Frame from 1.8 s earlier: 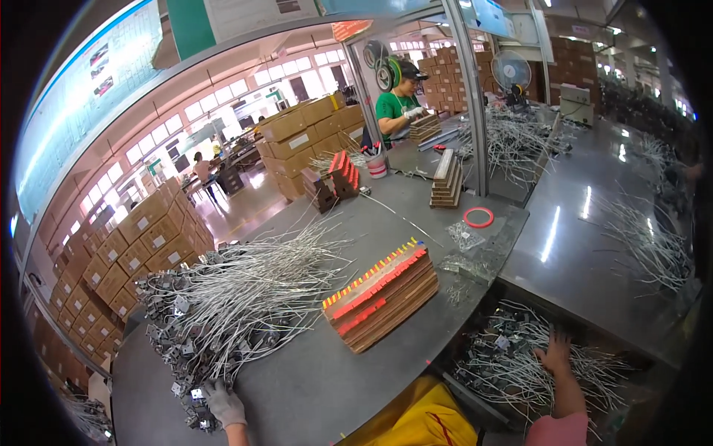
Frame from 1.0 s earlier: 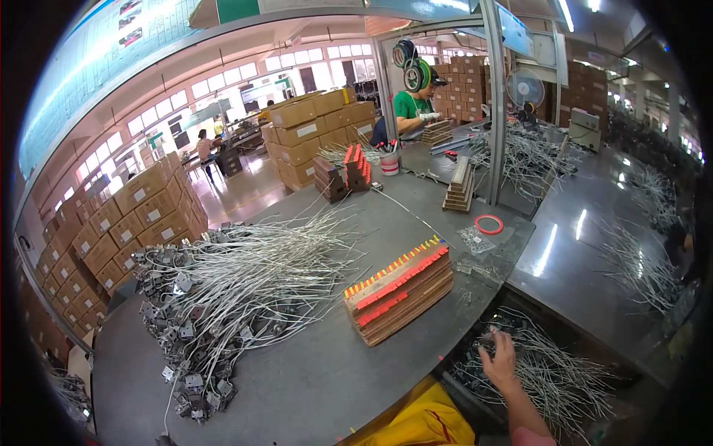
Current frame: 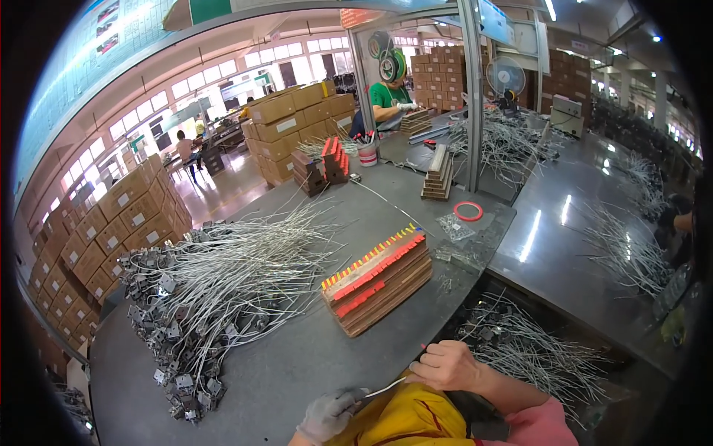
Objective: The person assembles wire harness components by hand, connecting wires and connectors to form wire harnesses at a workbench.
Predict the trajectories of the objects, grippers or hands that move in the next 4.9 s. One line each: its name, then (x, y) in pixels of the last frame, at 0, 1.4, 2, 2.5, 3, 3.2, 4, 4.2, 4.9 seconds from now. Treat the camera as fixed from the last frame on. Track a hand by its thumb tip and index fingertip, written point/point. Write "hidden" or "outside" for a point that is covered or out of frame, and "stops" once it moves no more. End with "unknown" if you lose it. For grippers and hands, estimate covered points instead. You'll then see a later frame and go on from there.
metal thermostat with long white wire: (388, 387) (380, 376) (400, 368) (367, 399) (367, 397) (368, 397) (368, 394) (367, 395) (402, 363)
small piece of red tape: hidden hidden (438, 306) (439, 302) (433, 339) (424, 347) (422, 350) (423, 348) hidden
left hand: (358, 405)/(365, 396) (329, 422)/(334, 410) (348, 409)/(356, 398) (407, 367)/(416, 352) (408, 365)/(413, 350) (408, 366)/(410, 351) (410, 362)/(416, 346) (408, 366)/(416, 347) (382, 377)/(382, 371)
right hand: (410, 379)/(424, 372) (423, 339)/(432, 321) (432, 327)/(442, 307) (434, 324)/(443, 302) (435, 343)/(432, 344) (430, 347)/(424, 355) (429, 352)/(424, 360) (438, 349)/(429, 347) (429, 352)/(429, 337)

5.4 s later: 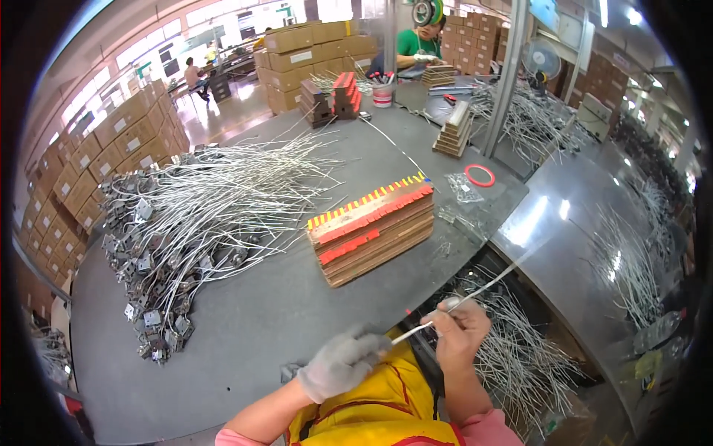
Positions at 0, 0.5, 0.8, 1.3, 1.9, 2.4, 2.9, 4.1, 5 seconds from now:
metal thermostat with long white wire: (410, 332) (436, 340) (453, 360) (484, 355) hidden hidden hidden hidden hidden
metal thermostat with long white wire: hidden hidden hidden hidden hidden (157, 239) (76, 330) (373, 321) (400, 317)
small piece of red tape: hidden hidden hidden hidden hidden (384, 233) (374, 235) (422, 269) (437, 276)
left hand: (377, 353)/(385, 345) (413, 357)/(417, 344) (424, 368)/(430, 361) (448, 369)/(457, 357) (158, 232)/(157, 214) (139, 256)/(141, 241) (75, 358)/(68, 346) (309, 374)/(318, 372) (385, 333)/(392, 318)
right hand: (436, 315)/(444, 306) (482, 299)/(493, 299) (500, 318)/(508, 309) (541, 314)/(541, 308) (506, 337)/(502, 340) (403, 249)/(395, 252) (379, 229)/(376, 238) (412, 290)/(429, 271) (433, 291)/(445, 274)

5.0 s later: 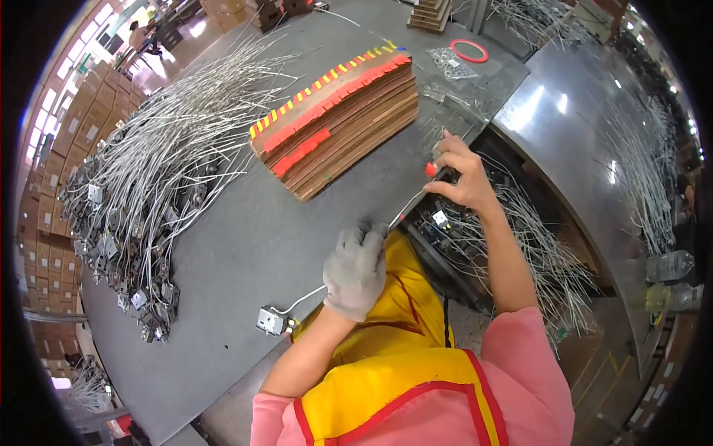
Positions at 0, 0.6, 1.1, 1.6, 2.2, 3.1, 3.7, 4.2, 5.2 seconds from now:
metal thermostat with long white wire: (392, 225) (327, 290) (327, 289) (393, 227) (366, 242) (443, 290) (510, 207) hidden hidden
metal thermostat with long white wire: hidden hidden hidden hidden hidden hidden hidden (120, 203) (270, 244)
small piece of red tape: (431, 169) (412, 212) (405, 215) (417, 196) (431, 205) (510, 225) (597, 196) (564, 201) (428, 221)
left hand: (377, 248)/(382, 229) (382, 250)/(386, 227) (380, 250)/(389, 219) (381, 251)/(387, 220) (330, 266)/(334, 250) (390, 301)/(404, 289) (300, 236)/(295, 208) (115, 220)/(112, 207) (203, 329)/(200, 318)
right hand: (429, 188)/(440, 167) (418, 215)/(415, 217) (407, 218)/(409, 222) (422, 215)/(411, 208) (414, 229)/(418, 210) (488, 245)/(499, 243) (587, 204)/(585, 187) (515, 219)/(509, 215) (420, 215)/(419, 203)

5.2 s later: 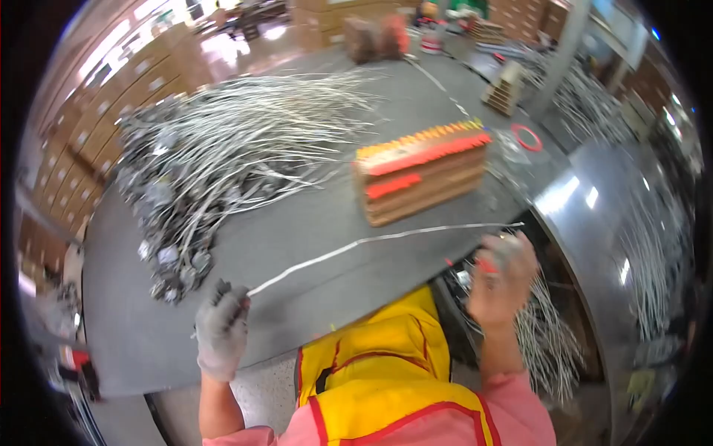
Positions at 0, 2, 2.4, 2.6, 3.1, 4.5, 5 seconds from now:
metal thermostat with long white wire: (340, 250) (374, 298) (374, 298) (375, 298) (371, 303) (470, 253) (428, 339)
small piece of red tape: (487, 266) (452, 265) (452, 263) (464, 264) (470, 244) hidden hidden
left hand: (240, 304)/(244, 293) (428, 284)/(440, 267) (428, 282)/(443, 263) (426, 280)/(446, 260) (424, 285)/(436, 265) (446, 267)/(447, 263) (506, 300)/(514, 293)
right hand: (482, 261)/(486, 251) (458, 268)/(454, 274) (454, 265)/(452, 272) (466, 268)/(461, 272) (455, 267)/(461, 248) unknown

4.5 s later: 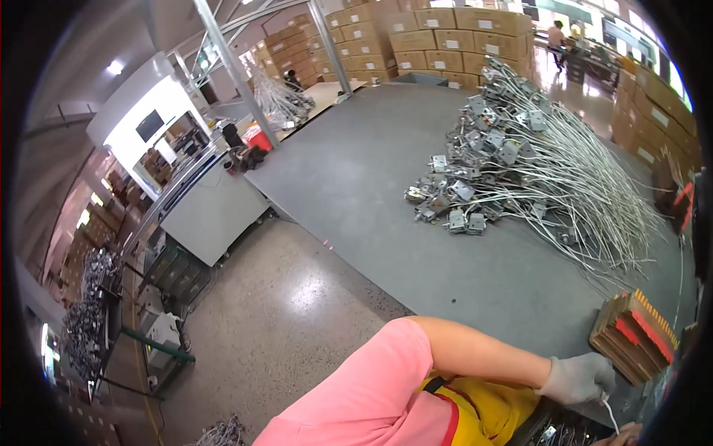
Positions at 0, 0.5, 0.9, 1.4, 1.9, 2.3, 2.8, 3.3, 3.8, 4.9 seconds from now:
metal thermostat with long white wire: (608, 408) (522, 434) hidden hidden hidden hidden hidden hidden hidden hidden
metal thermostat with long white wire: hidden hidden hidden hidden (534, 161) (532, 152) (369, 131) (564, 388) (561, 394) (528, 375)
small piece of red tape: hidden hidden hidden outside outside outside (581, 442) (606, 441) (606, 396) (588, 411)
left hand: (594, 402)/(595, 401) outside outside/(586, 439) (510, 187)/(519, 175) (518, 162)/(528, 150) (513, 151)/(519, 140) (342, 159)/(340, 149) (503, 362)/(506, 362) (508, 368)/(512, 369) (556, 402)/(572, 401)

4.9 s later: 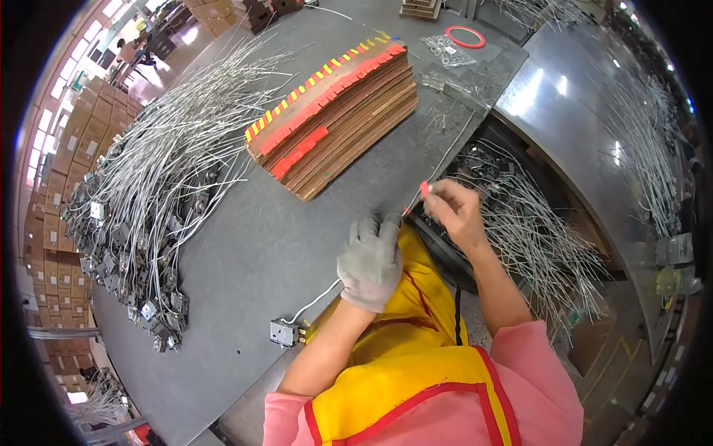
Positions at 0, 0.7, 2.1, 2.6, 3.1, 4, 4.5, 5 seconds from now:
metal thermostat with long white wire: (334, 284) (337, 284) (410, 240) (452, 250) (496, 222) hidden hidden hidden
metal thermostat with long white wire: hidden hidden hidden hidden hidden (126, 289) (132, 341) (329, 277)
small piece of red tape: (424, 188) (411, 209) hidden hidden hidden hidden hidden hidden
left hand: (390, 239)/(396, 216) (392, 238)/(400, 213) (386, 255)/(387, 243) (415, 279)/(425, 263) (403, 264)/(408, 242) (117, 299)/(111, 285) (132, 382)/(124, 377) (241, 335)/(242, 333)
right hand: (429, 201)/(431, 193) (416, 213)/(417, 218) (449, 213)/(466, 197) (491, 200)/(504, 196) (548, 180)/(553, 164) (562, 191)/(564, 182) (531, 173)/(531, 159) (392, 227)/(405, 182)

